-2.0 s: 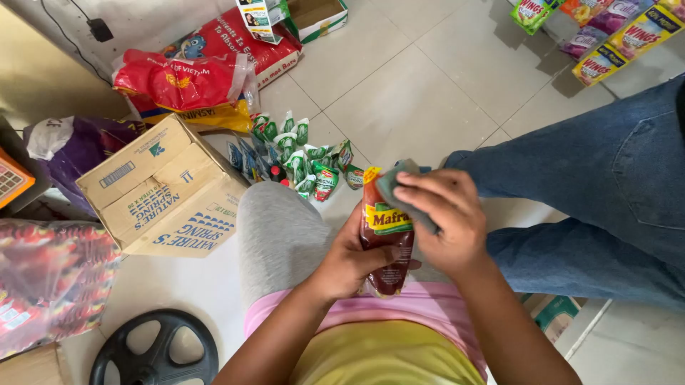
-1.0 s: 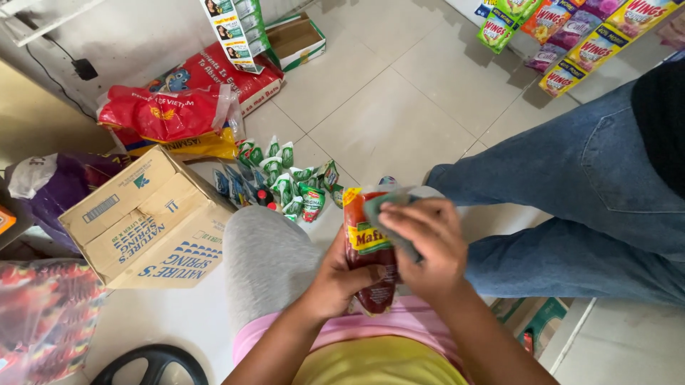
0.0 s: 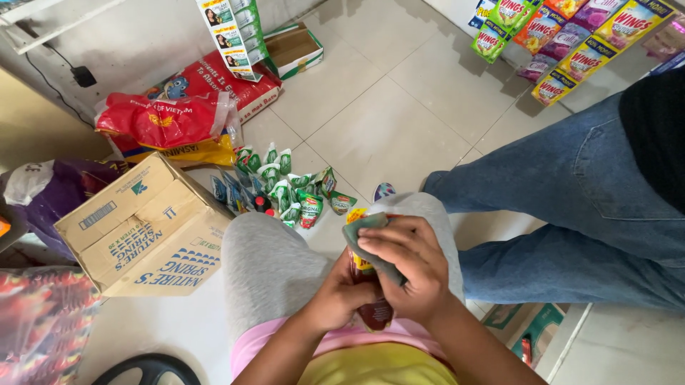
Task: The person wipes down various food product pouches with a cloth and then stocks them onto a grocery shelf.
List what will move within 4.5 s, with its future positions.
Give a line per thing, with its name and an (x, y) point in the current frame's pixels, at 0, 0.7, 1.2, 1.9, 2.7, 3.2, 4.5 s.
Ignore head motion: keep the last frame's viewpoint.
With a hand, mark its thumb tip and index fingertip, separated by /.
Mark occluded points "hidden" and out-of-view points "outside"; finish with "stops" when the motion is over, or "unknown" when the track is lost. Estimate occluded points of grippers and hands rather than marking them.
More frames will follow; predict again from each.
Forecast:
grey-green wiping cloth: (368, 242) (369, 243) (389, 232) (384, 232) (372, 244) (373, 243) (380, 239)
left hand: (374, 293)/(382, 244) (373, 297)/(382, 241) (364, 283)/(368, 218) (366, 282)/(367, 224) (374, 291)/(375, 228) (369, 290)/(374, 225) (370, 290)/(377, 222)
right hand: (369, 253)/(362, 238) (371, 255)/(367, 240) (394, 242)/(390, 228) (396, 245)/(383, 228) (383, 252)/(372, 237) (384, 252)/(374, 235) (388, 250)/(381, 237)

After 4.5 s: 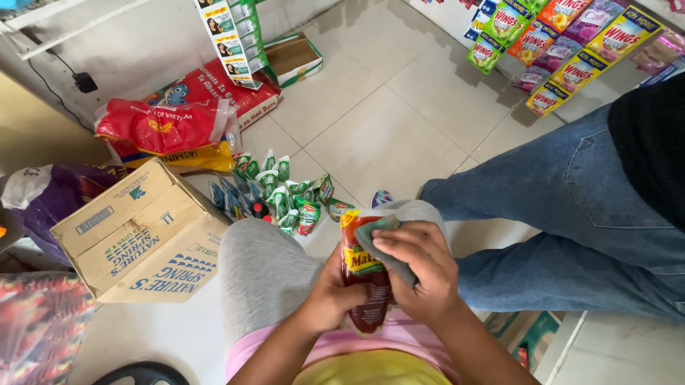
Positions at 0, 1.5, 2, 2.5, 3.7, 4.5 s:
red Mafran ketchup pouch: (365, 271) (367, 269) (334, 240) (337, 243) (334, 241) (346, 230)
grey-green wiping cloth: (380, 243) (375, 236) (346, 293) (348, 304) (356, 284) (362, 274)
left hand: (369, 293)/(377, 226) (370, 268)/(376, 232) (290, 213)/(340, 198) (292, 214)/(347, 202) (303, 233)/(331, 199) (339, 244)/(345, 222)
right hand: (387, 254)/(380, 240) (380, 252)/(371, 230) (354, 312)/(339, 294) (341, 371)/(331, 307) (354, 283)/(342, 257) (354, 272)/(351, 250)

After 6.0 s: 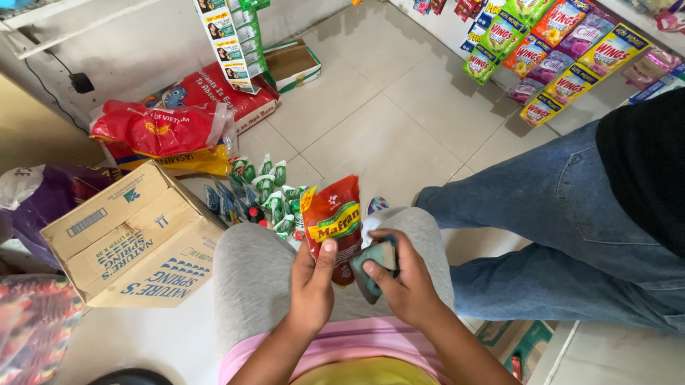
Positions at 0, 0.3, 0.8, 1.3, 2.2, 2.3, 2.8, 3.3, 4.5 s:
red Mafran ketchup pouch: (335, 230) (330, 228) (334, 227) (329, 223) (351, 221) (345, 218) (370, 235) (322, 187) (362, 215)
grey-green wiping cloth: (375, 267) (376, 269) (386, 257) (384, 266) (397, 270) (396, 275) (419, 216) (390, 289) (407, 253)
left hand: (327, 243)/(337, 222) (319, 235)/(331, 214) (351, 245)/(344, 227) (353, 242)/(342, 223) (367, 244)/(364, 213) (360, 240)/(356, 206) (381, 265)/(377, 228) (337, 208)/(329, 169) (352, 206)/(342, 182)
right hand: (364, 266)/(368, 244) (371, 264)/(383, 230) (385, 251)/(389, 233) (366, 271)/(375, 245) (382, 264)/(388, 246) (381, 271)/(385, 252) (402, 209)/(410, 194) (374, 292)/(373, 272) (386, 253)/(406, 229)

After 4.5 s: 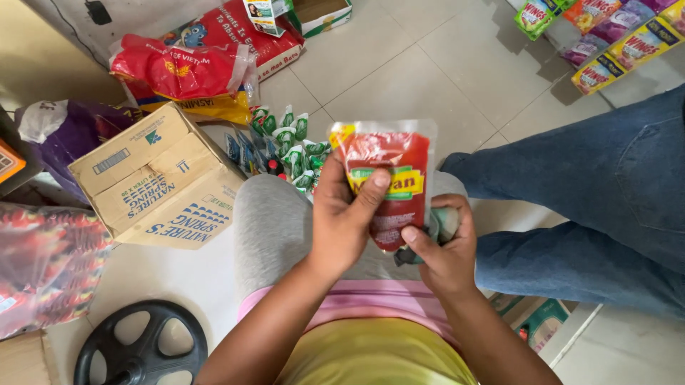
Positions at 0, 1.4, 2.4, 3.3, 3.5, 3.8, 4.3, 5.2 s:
red Mafran ketchup pouch: (390, 187) (395, 205) (403, 204) (409, 201) (425, 179) (419, 189) (386, 186) (388, 174)
grey-green wiping cloth: (433, 231) (462, 199) (474, 199) (483, 198) (489, 193) (469, 205) (434, 209) (419, 207)
left hand: (381, 177)/(371, 149) (354, 173)/(419, 180) (401, 184)/(422, 180) (406, 182)/(393, 150) (420, 216)/(381, 158) (424, 248)/(418, 164) (340, 173)/(407, 154) (365, 173)/(386, 149)
right hand: (411, 230)/(434, 205) (433, 198)/(439, 189) (435, 196)/(459, 182) (443, 191)/(466, 184) (460, 180)/(485, 175) (443, 192)/(469, 183) (449, 208)/(465, 173) (408, 221)/(441, 198)

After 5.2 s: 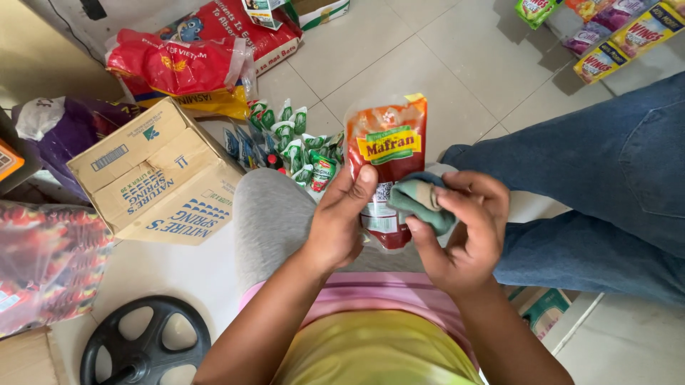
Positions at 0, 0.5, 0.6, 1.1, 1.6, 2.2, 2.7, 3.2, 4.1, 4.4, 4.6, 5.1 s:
red Mafran ketchup pouch: (389, 169) (398, 180) (399, 191) (391, 204) (400, 202) (396, 220) (404, 229) (399, 243) (402, 238) (417, 232) (412, 230) (397, 239)
grey-green wiping cloth: (421, 202) (416, 221) (425, 210) (420, 183) (410, 219) (390, 194) (398, 180) (393, 203) (400, 206) (494, 164) (483, 195) (407, 209)
left hand: (366, 169)/(387, 144) (398, 217)/(413, 164) (394, 226)/(409, 174) (403, 244)/(410, 180) (393, 249)/(409, 182) (401, 246)/(392, 159) (414, 262)/(419, 230) (410, 273)/(416, 268) (398, 267)/(415, 250) (391, 268)/(415, 171) (393, 264)/(408, 167) (402, 262)/(418, 238)
right hand: (409, 216)/(443, 193) (414, 231)/(428, 212) (420, 217)/(436, 199) (428, 188)/(455, 166) (409, 222)/(418, 201) (402, 201)/(401, 187) (409, 183)/(412, 172) (410, 208)/(411, 198) (412, 208)/(412, 203) (482, 170)/(505, 158) (473, 200)/(502, 187) (420, 216)/(414, 199)

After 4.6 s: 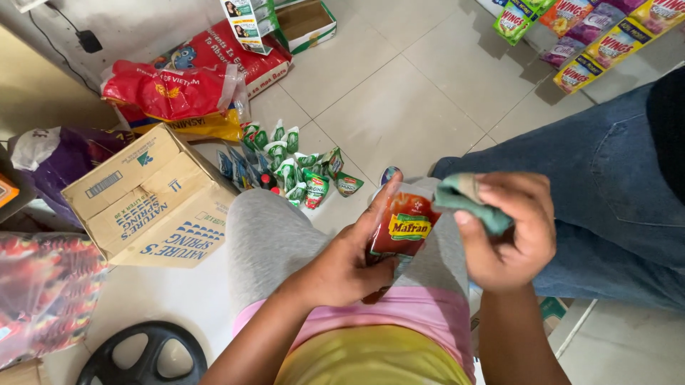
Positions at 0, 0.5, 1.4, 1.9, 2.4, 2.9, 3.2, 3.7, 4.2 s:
red Mafran ketchup pouch: (402, 236) (389, 247) (395, 236) (388, 240) (386, 241) (387, 247) (387, 264) (355, 212) (381, 185)
grey-green wiping cloth: (467, 199) (396, 216) (426, 204) (403, 212) (397, 207) (397, 221) (386, 232) (414, 236) (428, 227)
left hand: (385, 271)/(395, 176) (395, 269)/(409, 245) (392, 260)/(410, 212) (392, 270)/(405, 228) (386, 272)/(401, 235) (395, 273)/(406, 240) (400, 278)/(413, 248) (344, 196)/(364, 169) (397, 241)/(385, 191)
right hand: (458, 204)/(483, 191) (409, 223)/(401, 206) (420, 208)/(429, 188) (416, 218)/(410, 202) (414, 212)/(403, 197) (420, 222)/(404, 213) (404, 236)/(394, 222) (423, 242)/(425, 210) (402, 244)/(414, 200)

